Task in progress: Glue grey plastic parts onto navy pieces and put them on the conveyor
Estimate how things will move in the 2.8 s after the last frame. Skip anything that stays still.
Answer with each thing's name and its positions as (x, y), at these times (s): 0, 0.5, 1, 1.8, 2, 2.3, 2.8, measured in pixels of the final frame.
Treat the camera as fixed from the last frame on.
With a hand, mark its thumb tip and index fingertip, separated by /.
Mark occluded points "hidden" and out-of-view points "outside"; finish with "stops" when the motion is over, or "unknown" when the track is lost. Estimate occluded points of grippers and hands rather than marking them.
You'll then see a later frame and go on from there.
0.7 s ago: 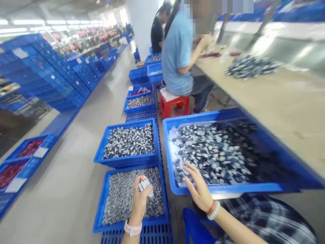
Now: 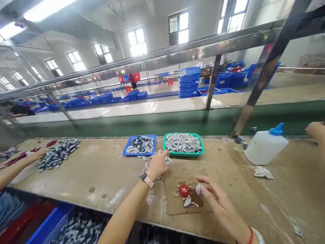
bunch of grey plastic parts: (167, 161) (186, 157) (183, 163) (155, 169) (154, 170) (160, 171) (169, 167)
left hand: (167, 165)/(169, 158) (185, 160)/(190, 157) (180, 162)/(178, 159) (148, 157)/(146, 154) (150, 158)/(150, 155) (157, 160)/(161, 156) (158, 177)/(157, 159)
right hand: (202, 187)/(196, 179) (200, 161)/(196, 157) (182, 174)/(181, 158) (160, 161)/(157, 156) (153, 161)/(153, 154) (162, 164)/(159, 160) (199, 166)/(192, 168)

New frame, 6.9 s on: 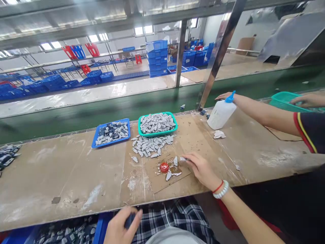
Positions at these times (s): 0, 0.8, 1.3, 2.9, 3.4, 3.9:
navy plastic piece: (130, 219) (143, 179) (162, 156) hidden hidden hidden
grey plastic part: (183, 159) (179, 169) (183, 149) hidden hidden hidden
navy plastic piece: hidden hidden hidden hidden (148, 105) (117, 126)
left hand: (144, 214)/(141, 220) (152, 177)/(148, 167) (164, 157)/(165, 152) unknown
right hand: (190, 160)/(183, 157) (184, 171)/(180, 171) (188, 151)/(181, 149) (160, 145)/(157, 147) unknown

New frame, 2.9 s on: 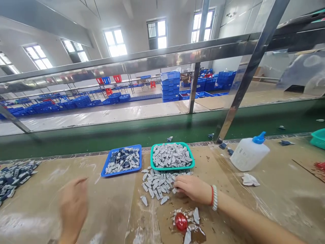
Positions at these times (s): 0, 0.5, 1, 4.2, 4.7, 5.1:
navy plastic piece: hidden (166, 135) (134, 157) hidden hidden hidden
navy plastic piece: hidden hidden hidden hidden (145, 233) (179, 221)
grey plastic part: hidden hidden hidden (211, 217) (199, 227) (202, 224)

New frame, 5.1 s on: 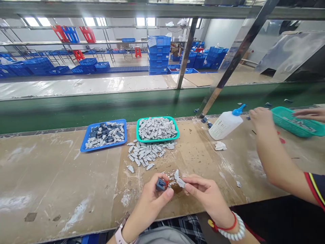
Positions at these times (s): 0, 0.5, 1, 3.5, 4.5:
navy plastic piece: (161, 184) (151, 175) (156, 179) hidden hidden
grey plastic part: hidden hidden hidden (190, 165) (183, 184)
left hand: (171, 189)/(171, 183) (152, 173)/(158, 174) (166, 182)/(165, 178) unknown
right hand: (185, 185)/(181, 183) (188, 189)/(180, 186) (184, 182)/(179, 181) (196, 171)/(189, 166) (187, 187)/(183, 185)

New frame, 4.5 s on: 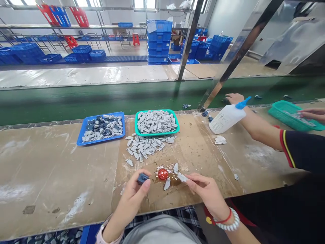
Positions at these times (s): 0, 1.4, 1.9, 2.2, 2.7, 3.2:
navy plastic piece: hidden hidden hidden (161, 97) (85, 154) (131, 186)
grey plastic part: (129, 163) (120, 167) (161, 167) (187, 167) (173, 177) (175, 182)
right hand: (186, 181)/(182, 179) (123, 168)/(124, 166) unknown

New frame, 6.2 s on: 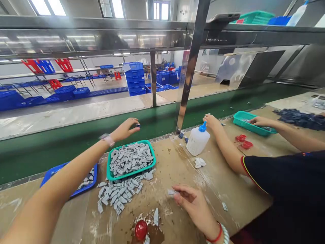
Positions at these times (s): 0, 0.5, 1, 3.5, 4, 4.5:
navy plastic piece: (138, 125) outside outside hidden hidden hidden
grey plastic part: (172, 193) (162, 243) outside hidden hidden hidden
navy plastic piece: hidden hidden hidden (143, 137) (105, 150) hidden
grey plastic part: hidden hidden hidden (143, 215) (159, 220) outside
left hand: (136, 131)/(135, 127) outside outside (146, 129)/(145, 126) (108, 154)/(114, 148) unknown
right hand: (174, 200)/(170, 197) outside outside (145, 216)/(151, 215) (168, 224)/(163, 224) outside

